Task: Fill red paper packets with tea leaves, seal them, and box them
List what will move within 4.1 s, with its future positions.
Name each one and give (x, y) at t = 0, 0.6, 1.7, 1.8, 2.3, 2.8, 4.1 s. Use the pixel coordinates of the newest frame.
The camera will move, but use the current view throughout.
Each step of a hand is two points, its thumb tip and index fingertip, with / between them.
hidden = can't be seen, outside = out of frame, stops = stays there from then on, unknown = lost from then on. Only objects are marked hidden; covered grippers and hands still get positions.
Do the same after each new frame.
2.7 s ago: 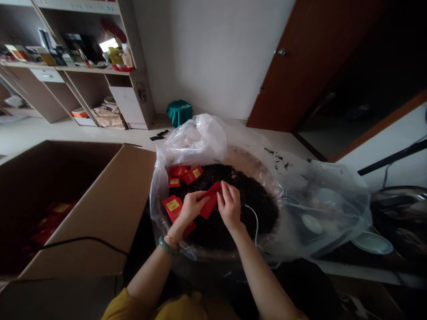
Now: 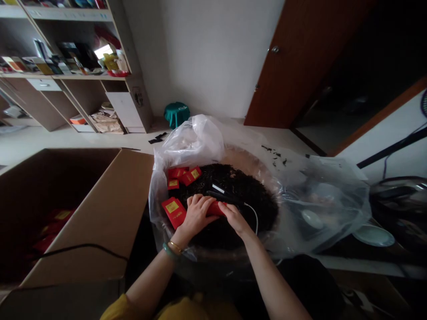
red paper tea packet: (216, 209) (215, 207) (214, 207) (215, 208) (205, 203) (199, 197) (203, 195)
left hand: (218, 215)/(215, 200) (212, 213)/(213, 200) (212, 212)/(215, 195) (211, 214)/(216, 196) (204, 207)/(205, 195) (200, 202)/(198, 190) (208, 201)/(202, 187)
right hand: (217, 201)/(211, 208) (217, 211)/(211, 215) (216, 206)/(213, 217) (214, 205)/(212, 218) (236, 192)/(224, 199) (210, 219)/(205, 199) (212, 188)/(205, 180)

